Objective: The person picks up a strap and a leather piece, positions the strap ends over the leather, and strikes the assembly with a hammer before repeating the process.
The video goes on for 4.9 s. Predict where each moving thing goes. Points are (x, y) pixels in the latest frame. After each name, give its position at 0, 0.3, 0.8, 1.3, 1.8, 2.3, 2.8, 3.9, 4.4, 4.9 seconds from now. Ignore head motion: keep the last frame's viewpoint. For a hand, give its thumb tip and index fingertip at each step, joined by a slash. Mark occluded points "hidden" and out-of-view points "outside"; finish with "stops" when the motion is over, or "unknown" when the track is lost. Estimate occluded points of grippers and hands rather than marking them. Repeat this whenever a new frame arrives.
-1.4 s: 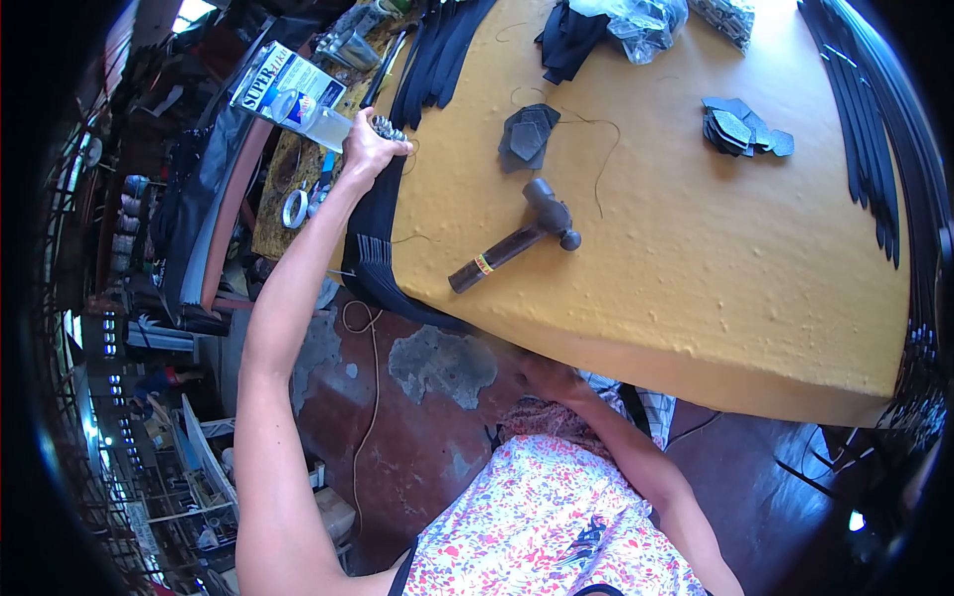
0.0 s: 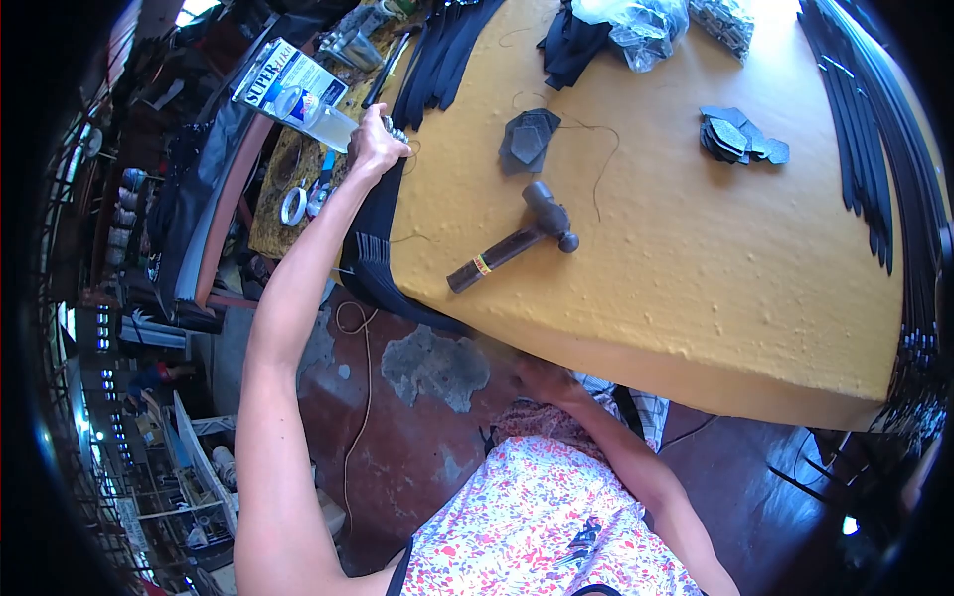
black pentagonal leather piece: hidden hidden hidden hidden (528, 134) (535, 130) (626, 269) (649, 296) stops
long black strap: hidden hidden hidden hidden hidden hidden hidden hidden outside (800, 51)
left hand: (408, 152)/(381, 107) (409, 152)/(378, 107) (405, 137)/(391, 138) (412, 114)/(383, 101) (523, 155)/(517, 117) (518, 161)/(513, 143) (623, 281)/(627, 243) (400, 88)/(390, 80) outside unknown
right hand: (514, 372)/(510, 351) (517, 371)/(511, 352) (516, 370)/(511, 352) (514, 385)/(511, 364) (566, 427)/(553, 379) (674, 333)/(677, 299) (688, 315)/(687, 290) (693, 296)/(694, 284) (696, 291)/(697, 280) (752, 281)/(752, 244)

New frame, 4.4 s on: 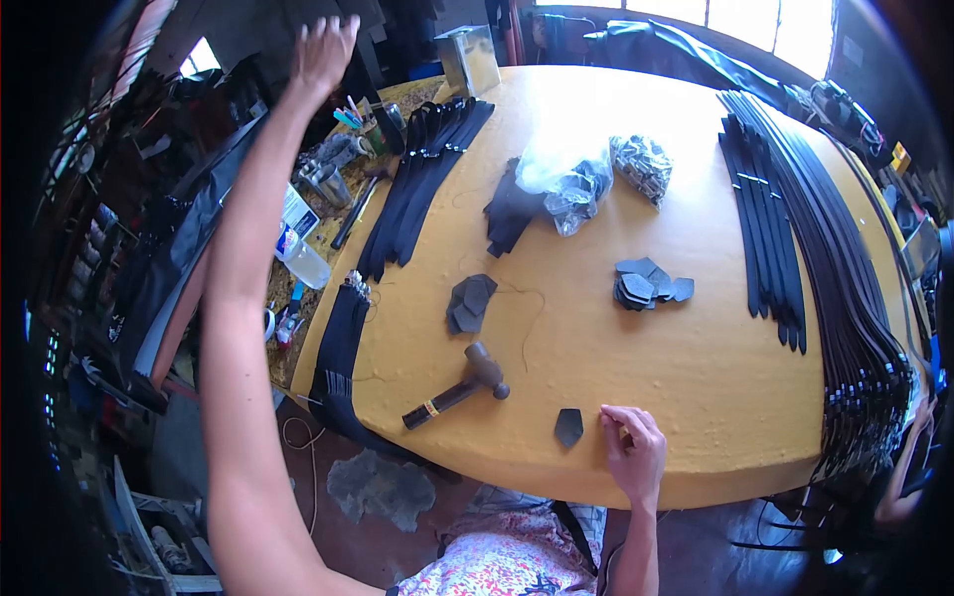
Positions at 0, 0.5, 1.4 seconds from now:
long black strap: (385, 125) (631, 297) (811, 425)
left hand: (347, 32)/(348, 20) outside (742, 301)/(755, 311)
right hand: (607, 418)/(607, 410) (646, 407)/(647, 379) (782, 494)/(779, 465)

